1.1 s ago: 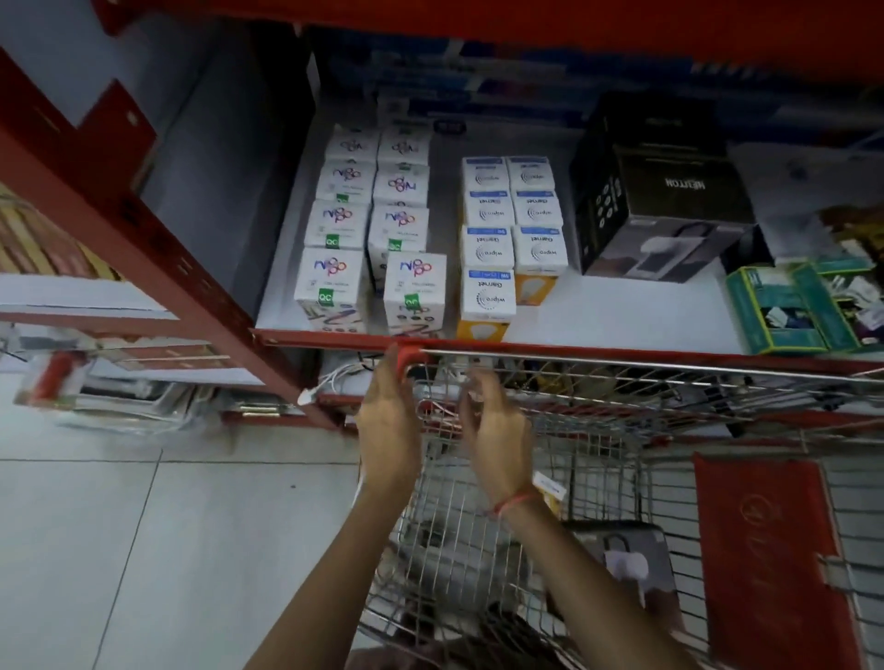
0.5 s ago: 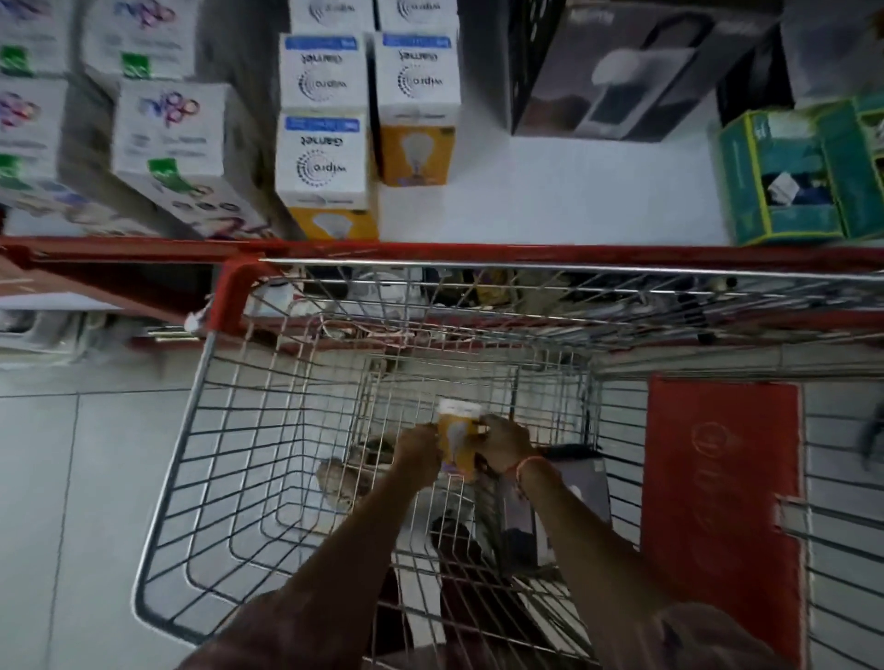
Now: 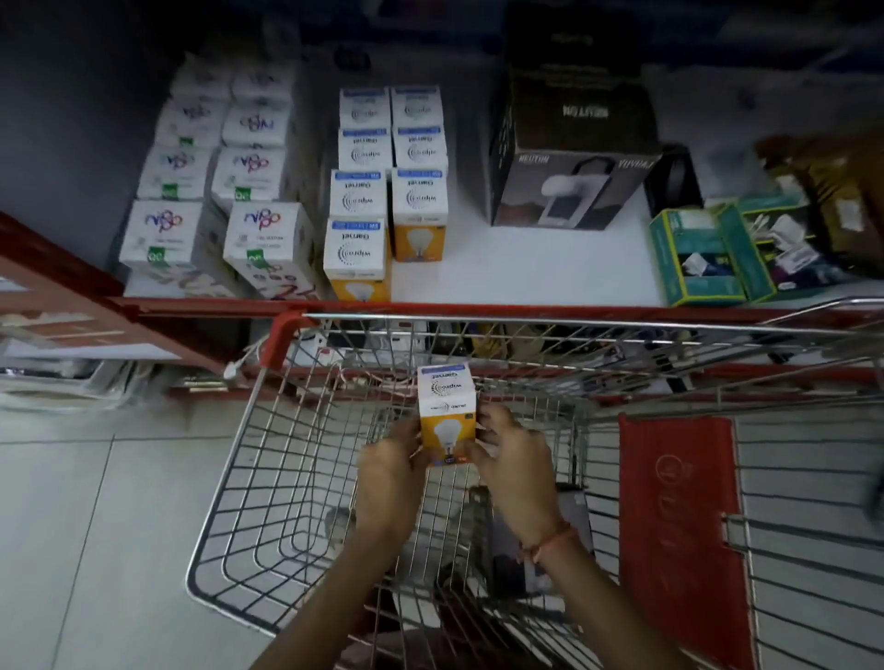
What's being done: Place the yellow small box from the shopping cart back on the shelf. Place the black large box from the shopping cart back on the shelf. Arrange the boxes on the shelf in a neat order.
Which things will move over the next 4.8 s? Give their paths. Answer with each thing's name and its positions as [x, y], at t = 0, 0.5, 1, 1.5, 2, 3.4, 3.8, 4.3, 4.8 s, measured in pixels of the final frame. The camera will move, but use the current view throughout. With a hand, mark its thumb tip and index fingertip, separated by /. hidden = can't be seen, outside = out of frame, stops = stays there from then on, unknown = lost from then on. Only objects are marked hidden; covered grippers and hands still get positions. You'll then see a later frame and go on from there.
yellow and white Wipro bulb box: [446, 412] [452, 260] [440, 261] [440, 261] [440, 261] [440, 261] [430, 256] [420, 253] [455, 256]
large black Neuton box: [532, 541] [532, 541] [532, 540] [518, 482] [653, 253] [589, 229] stops
white Nippo box: [272, 246] [272, 246] [272, 246] [272, 246] [272, 246] [259, 246] [243, 245] stops
left hand: [430, 448]/[429, 422] [422, 294]/[412, 259] [489, 485]/[465, 466] [467, 511]/[452, 463] [540, 352]/[515, 318] [135, 278]/[138, 190] [164, 300]/[230, 196] [406, 264]/[410, 216] [545, 205]/[532, 287]
right hand: [460, 439]/[471, 404] [468, 290]/[485, 272] [554, 490]/[591, 486] [538, 534]/[568, 480] [655, 349]/[740, 326] [234, 224]/[297, 220] [410, 212]/[433, 218] [593, 198]/[600, 201] [645, 238]/[656, 254]

